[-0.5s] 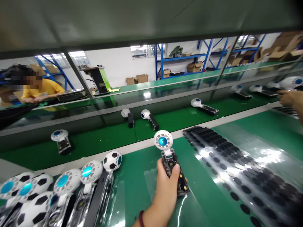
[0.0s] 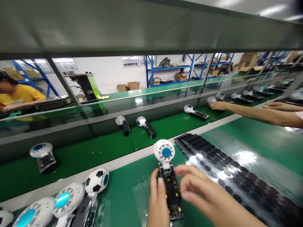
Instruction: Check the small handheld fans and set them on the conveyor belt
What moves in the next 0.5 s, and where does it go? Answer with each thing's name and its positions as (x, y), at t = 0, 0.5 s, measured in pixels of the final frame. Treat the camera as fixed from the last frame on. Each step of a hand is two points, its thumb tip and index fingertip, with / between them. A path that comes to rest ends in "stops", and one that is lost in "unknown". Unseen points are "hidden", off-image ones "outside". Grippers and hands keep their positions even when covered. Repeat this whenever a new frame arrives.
right hand: (185, 196)/(186, 206) (179, 178)/(176, 183)

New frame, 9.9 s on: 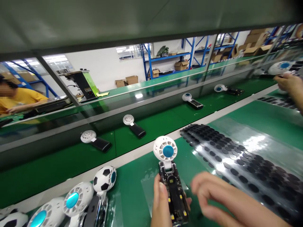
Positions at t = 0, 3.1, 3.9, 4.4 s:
white handheld fan with dark handle: (171, 180) (162, 113) stops
white handheld fan with dark handle: (96, 141) (142, 124) (170, 192) (172, 188)
left hand: (161, 179)/(162, 173) (146, 124)/(137, 121) (155, 174)/(180, 190) (161, 178)/(186, 189)

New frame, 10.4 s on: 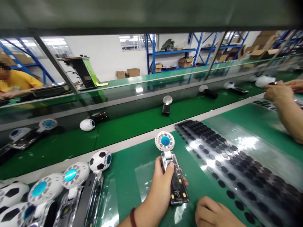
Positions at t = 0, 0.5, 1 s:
left hand: (172, 161)/(168, 158) (162, 157)/(165, 157) (162, 157)/(167, 156)

